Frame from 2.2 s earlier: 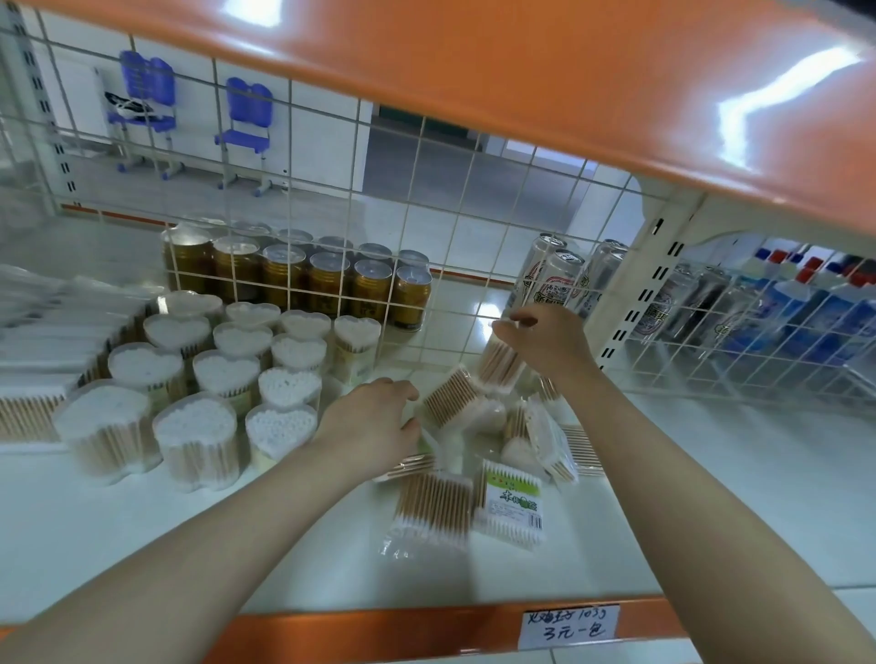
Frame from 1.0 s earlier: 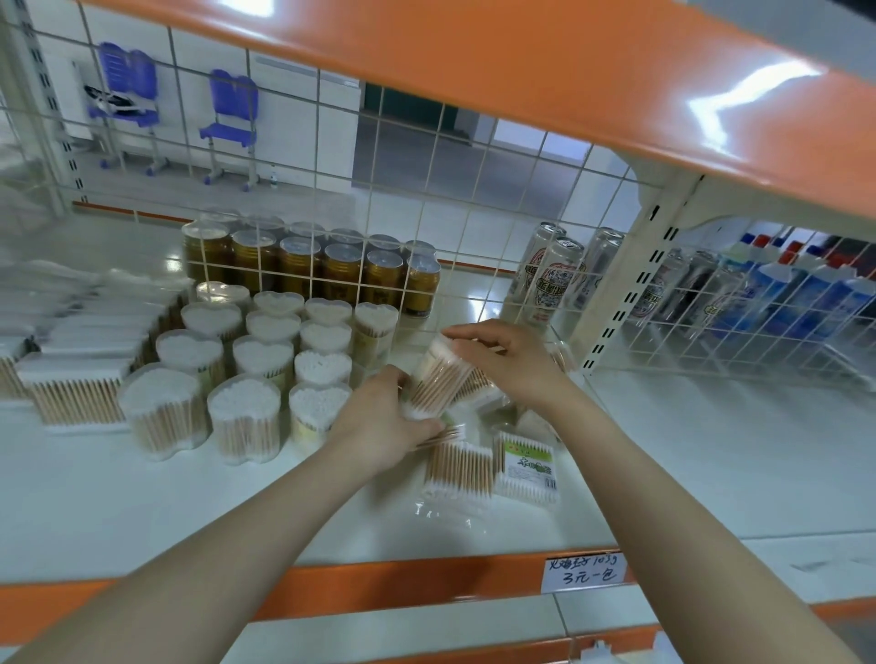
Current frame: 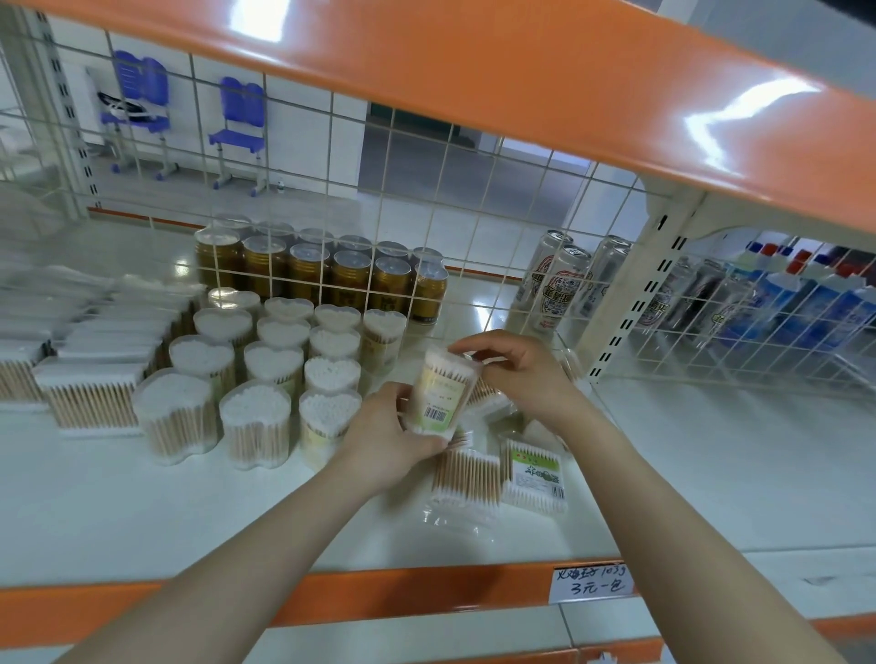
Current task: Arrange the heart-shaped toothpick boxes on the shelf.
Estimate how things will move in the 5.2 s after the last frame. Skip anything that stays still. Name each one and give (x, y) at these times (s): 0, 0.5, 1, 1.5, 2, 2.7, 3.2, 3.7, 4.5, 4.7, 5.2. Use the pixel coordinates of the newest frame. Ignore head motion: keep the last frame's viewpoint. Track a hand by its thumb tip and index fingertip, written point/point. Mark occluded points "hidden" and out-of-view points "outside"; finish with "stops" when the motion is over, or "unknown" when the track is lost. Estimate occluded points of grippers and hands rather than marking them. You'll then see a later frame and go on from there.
heart-shaped box of cotton swabs: (442, 393) (440, 394) (453, 398) (450, 406) (451, 415) (398, 371) (394, 369) (387, 366) stops
bag of cotton swabs with green label: (565, 424) (565, 424) (565, 424) (565, 424) (565, 424) (565, 424) (565, 424) (565, 424) (561, 406) (566, 412) (572, 412)
left hand: (452, 436)/(419, 389) (448, 433)/(406, 384) (465, 436)/(424, 391) (466, 447)/(425, 401) (462, 452)/(426, 403) (320, 402)/(325, 394) (334, 404)/(334, 408) (340, 410)/(349, 411) (419, 407)/(405, 392) (431, 417)/(415, 414) (446, 431)/(452, 418)
right hand: (474, 368)/(453, 345) (469, 360)/(453, 351) (488, 361)/(468, 355) (477, 366)/(462, 358) (460, 384)/(464, 373) (387, 366)/(397, 342) (383, 381)/(390, 346) (384, 377)/(394, 338) (548, 408)/(551, 384) (556, 430)/(558, 386) (570, 428)/(575, 387)

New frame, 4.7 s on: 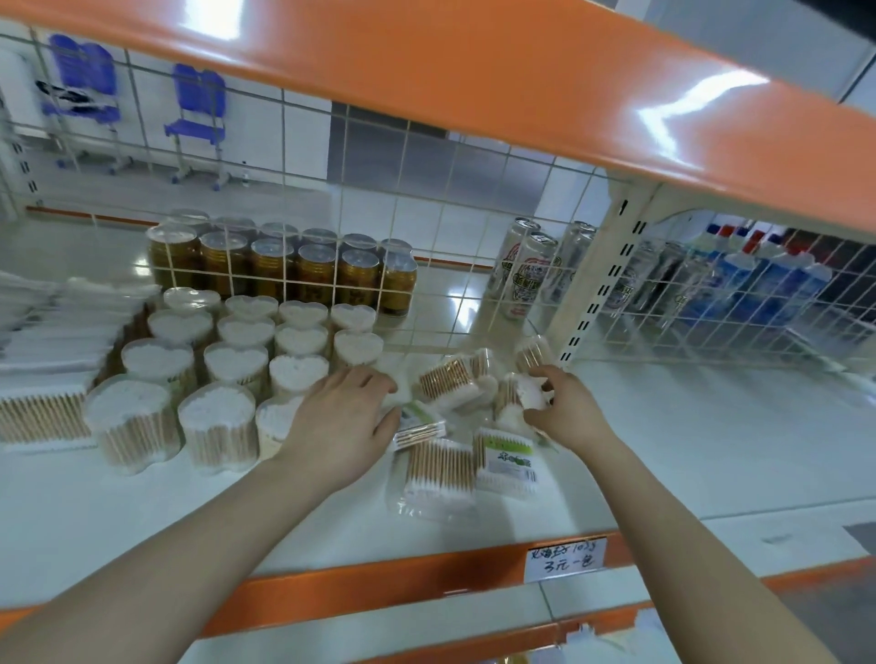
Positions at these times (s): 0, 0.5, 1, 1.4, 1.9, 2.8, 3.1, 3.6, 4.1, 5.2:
bag of cotton swabs with green label: (535, 397) (542, 398) (530, 392) (487, 433) (427, 465) (392, 446) (391, 444) (385, 436) (384, 464) (371, 449)
left hand: (399, 410)/(384, 407) (415, 422)/(421, 410) (420, 445)/(428, 431) (433, 477)/(420, 412) (415, 483)/(397, 401) (358, 431)/(351, 400) (355, 419)/(350, 394) (347, 426)/(342, 417) (350, 447)/(343, 404) (341, 459)/(342, 434)
right hand: (526, 415)/(527, 371) (539, 412)/(543, 372) (535, 398)/(530, 354) (501, 398)/(498, 356) (446, 406)/(445, 401) (455, 454)/(431, 426) (431, 451)/(428, 426) (421, 440)/(435, 403) (416, 431)/(411, 393) (411, 400)/(397, 389)

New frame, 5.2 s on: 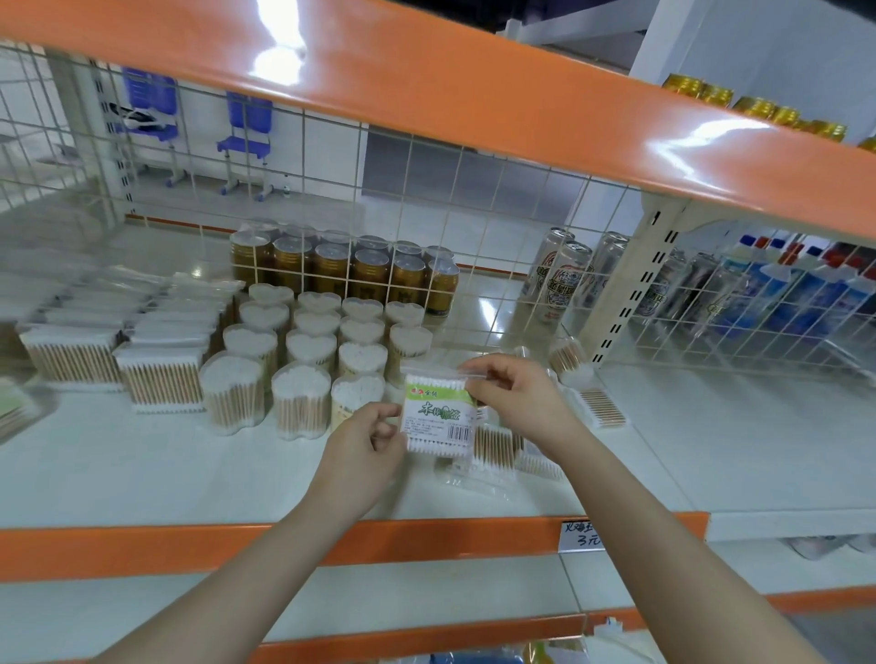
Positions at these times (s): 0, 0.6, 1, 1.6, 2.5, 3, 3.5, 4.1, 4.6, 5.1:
bag of cotton swabs with green label: (439, 412) (439, 415) (410, 432) (174, 486) (60, 412) (75, 424) (92, 404) (85, 380) (93, 378) (70, 372)
left hand: (404, 428)/(406, 406) (401, 428)/(405, 403) (390, 430)/(373, 435) (167, 486)/(137, 472) (75, 437)/(99, 384) (60, 441)/(93, 406) (53, 448)/(65, 386) (26, 420)/(54, 354) (42, 414)/(75, 347) (23, 422)/(49, 353)
right hand: (465, 380)/(455, 369) (466, 382)/(456, 365) (432, 392)/(416, 373) (324, 369)/(294, 357) (175, 348)/(157, 337) (181, 354)/(168, 337) (162, 362)/(152, 321) (160, 358)/(146, 329) (155, 359)/(146, 327) (147, 346)/(131, 315)

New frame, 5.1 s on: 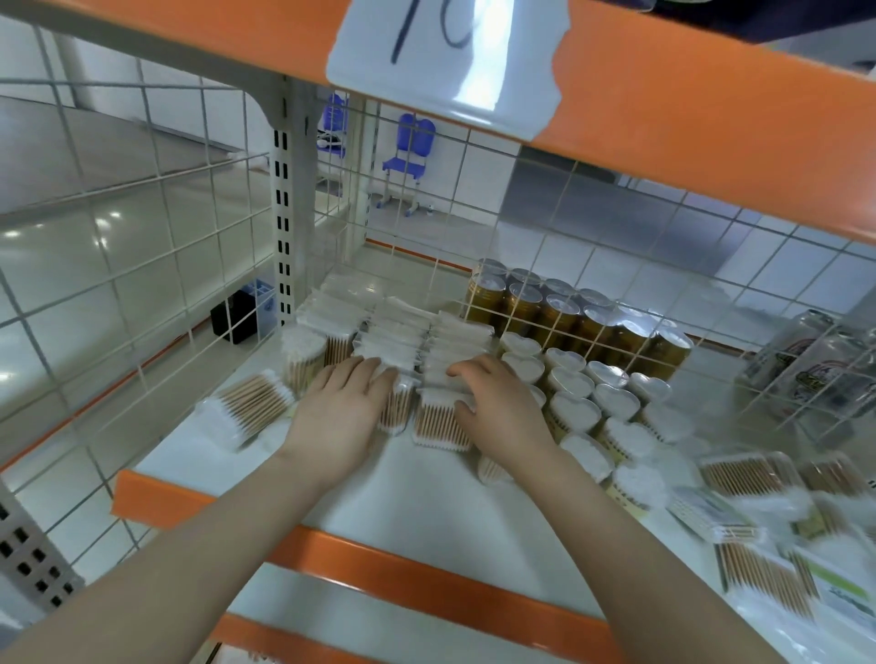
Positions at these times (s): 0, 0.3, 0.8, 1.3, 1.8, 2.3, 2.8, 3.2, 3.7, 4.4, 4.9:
heart-shaped box of cotton swabs: (305, 426) (305, 426) (305, 426) (298, 432) (312, 444) (351, 475) (428, 462) (477, 459) (503, 439) (529, 469) (529, 468)
left hand: (347, 435)/(375, 380) (314, 454)/(325, 415) (242, 473)/(246, 441) (241, 462)/(251, 428) (245, 466)/(257, 435) (270, 483)/(280, 454) (332, 488)/(343, 455) (438, 496)/(419, 444) (516, 482)/(479, 424) (536, 521)/(532, 479) (543, 524)/(525, 473)
right hand: (457, 393)/(443, 359) (440, 411)/(426, 382) (359, 452)/(348, 406) (322, 449)/(291, 396) (332, 443)/(284, 416) (362, 489)/(327, 449) (417, 496)/(415, 451) (474, 451)/(481, 430) (518, 426)/(527, 405) (556, 439)/(561, 423) (539, 421)/(553, 422)

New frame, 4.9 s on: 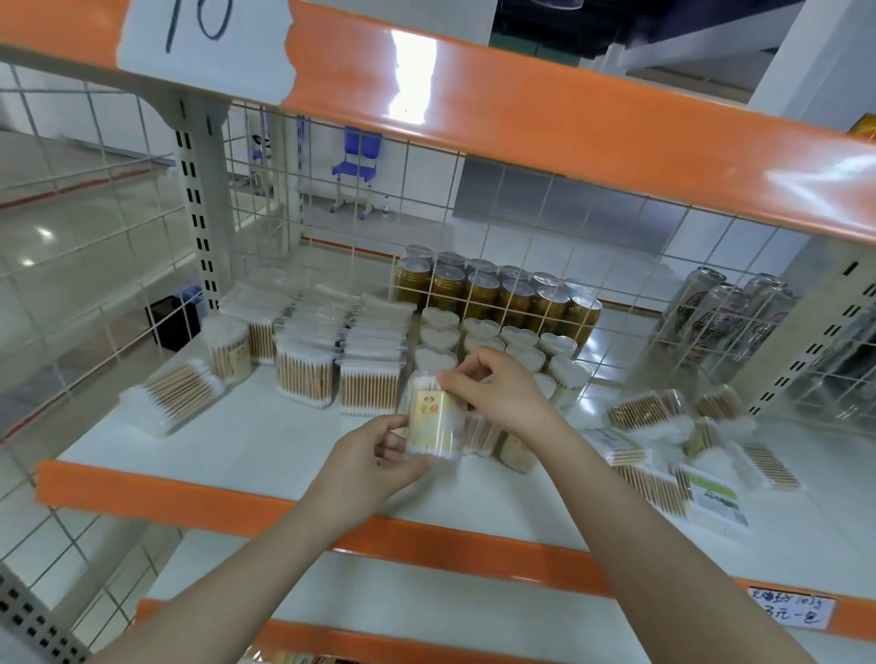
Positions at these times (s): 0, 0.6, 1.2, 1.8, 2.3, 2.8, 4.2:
heart-shaped box of cotton swabs: (435, 416) (442, 425) (518, 445) (627, 417) (595, 388) (595, 413) (574, 404)
left hand: (439, 456)/(426, 418) (432, 469)/(422, 420) (419, 445)/(431, 417) (521, 443)/(512, 441) (585, 430)/(552, 371) (564, 437)/(531, 422) (574, 426)/(543, 404)
right hand: (433, 371)/(450, 372) (443, 384)/(458, 382) (520, 415)/(517, 401) (637, 401)/(636, 372) (600, 386)/(600, 353) (596, 402)/(596, 370) (595, 406)/(594, 382)

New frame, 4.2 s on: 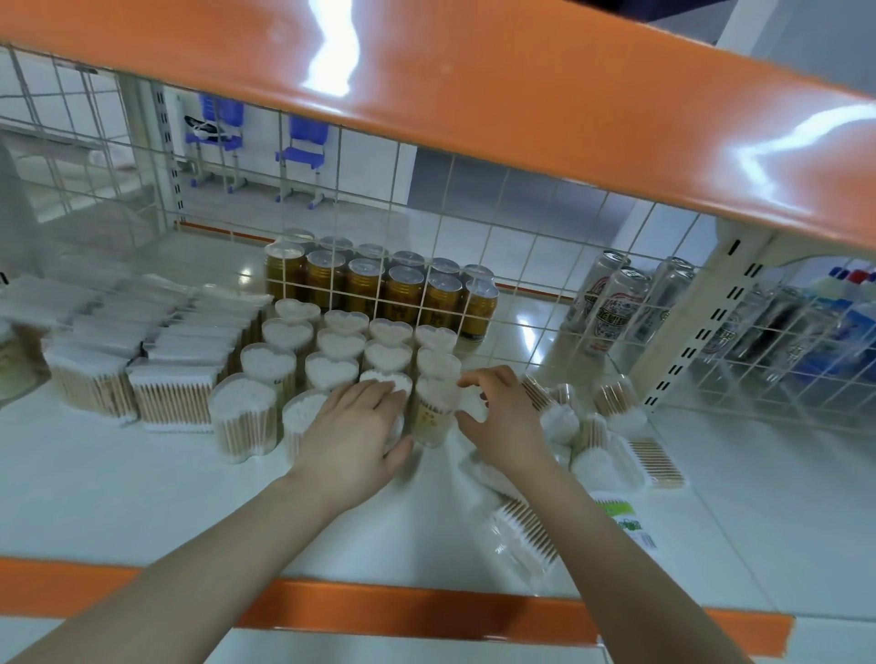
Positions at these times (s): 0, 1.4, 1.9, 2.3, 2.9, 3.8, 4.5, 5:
heart-shaped box of cotton swabs: (593, 453) (591, 443) (595, 442) (621, 443) (550, 462) (502, 463) (489, 474) (461, 453)
left hand: (412, 436)/(394, 409) (498, 471)/(510, 441) (501, 472)/(513, 445) (506, 470)/(521, 434) (547, 509)/(519, 439) (520, 516)/(494, 486) (488, 521)/(475, 443) (367, 446)/(388, 431)
right hand: (455, 407)/(457, 380) (575, 445)/(611, 442) (576, 457)/(614, 440) (613, 444)/(643, 425) (566, 417)/(567, 425) (520, 403)/(513, 427) (511, 450)/(507, 415) (453, 439)/(476, 399)

